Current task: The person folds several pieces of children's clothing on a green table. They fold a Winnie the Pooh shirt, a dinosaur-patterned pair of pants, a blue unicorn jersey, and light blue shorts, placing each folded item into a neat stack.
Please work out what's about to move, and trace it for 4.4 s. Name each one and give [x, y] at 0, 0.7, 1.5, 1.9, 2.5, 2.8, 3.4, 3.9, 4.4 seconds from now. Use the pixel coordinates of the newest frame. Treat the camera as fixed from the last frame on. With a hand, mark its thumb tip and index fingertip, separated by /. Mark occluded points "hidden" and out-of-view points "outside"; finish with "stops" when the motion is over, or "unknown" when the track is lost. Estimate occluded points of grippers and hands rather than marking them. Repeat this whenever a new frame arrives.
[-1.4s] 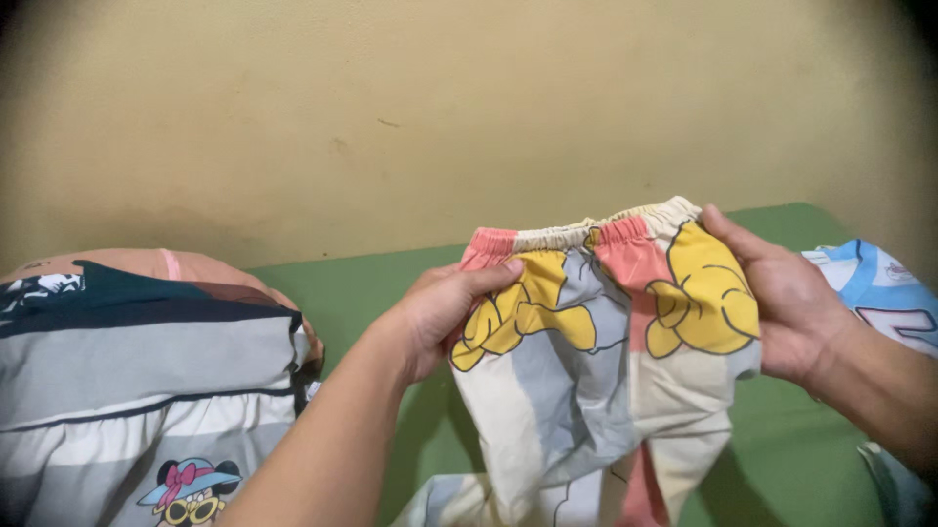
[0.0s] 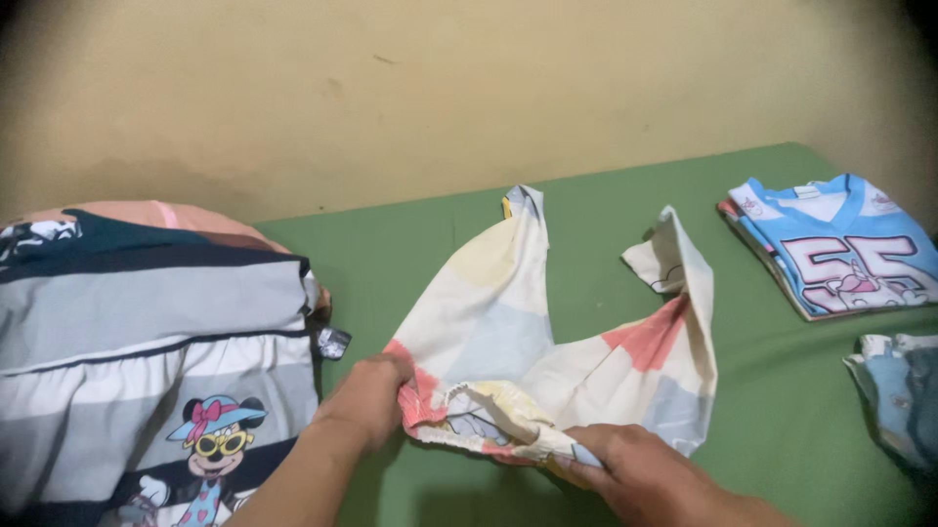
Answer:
patchwork Winnie the Pooh pants: [542, 366] [507, 399] [527, 394] [516, 405] [515, 409] [509, 405] [514, 403] [515, 407] [525, 415]
left hand: [393, 395]/[407, 378] [430, 435]/[381, 428] [419, 369]/[406, 370] [416, 448]/[357, 450] [430, 469]/[411, 469] [400, 457]/[407, 481] [436, 478]/[395, 497] [418, 466]/[394, 479] [403, 456]/[369, 502]
right hand: [562, 461]/[554, 445] [634, 385]/[629, 330] [716, 313]/[713, 300] [769, 373]/[760, 358] [772, 328]/[762, 345] [774, 329]/[763, 338] [791, 321]/[803, 338] [775, 359]/[783, 369] [765, 337]/[774, 304]

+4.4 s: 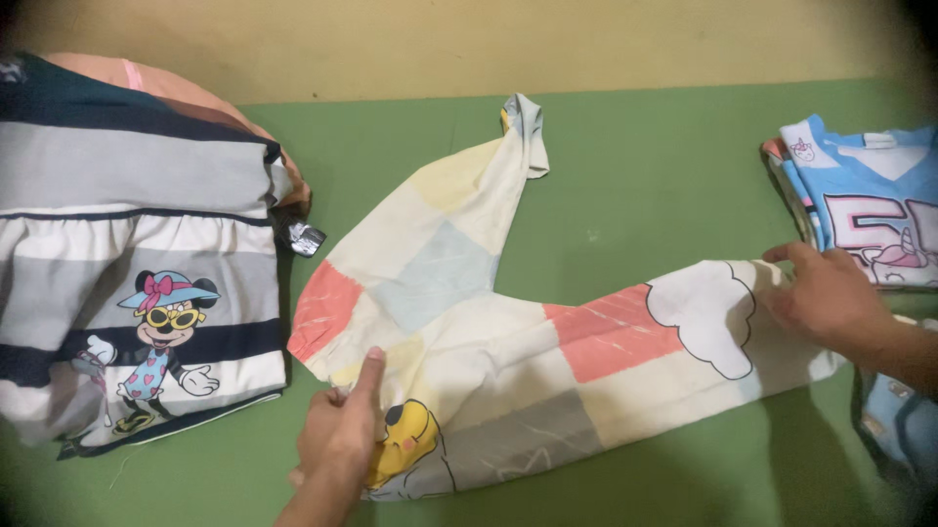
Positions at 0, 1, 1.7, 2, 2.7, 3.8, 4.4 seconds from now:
patchwork Winnie the Pooh pants: [506, 340] [509, 333] [511, 338] [510, 337] [520, 320] stops
left hand: [379, 362]/[345, 402] [358, 386]/[355, 421] [363, 385]/[308, 402] [369, 386]/[309, 420] [371, 385]/[325, 402] [530, 391]/[480, 324] [428, 372]/[382, 327]
right hand: [768, 295]/[786, 263] [798, 273]/[805, 289] [781, 293]/[817, 290] [775, 291]/[799, 295] [788, 250]/[817, 225] [655, 349]/[643, 294] [628, 270]/[647, 233]

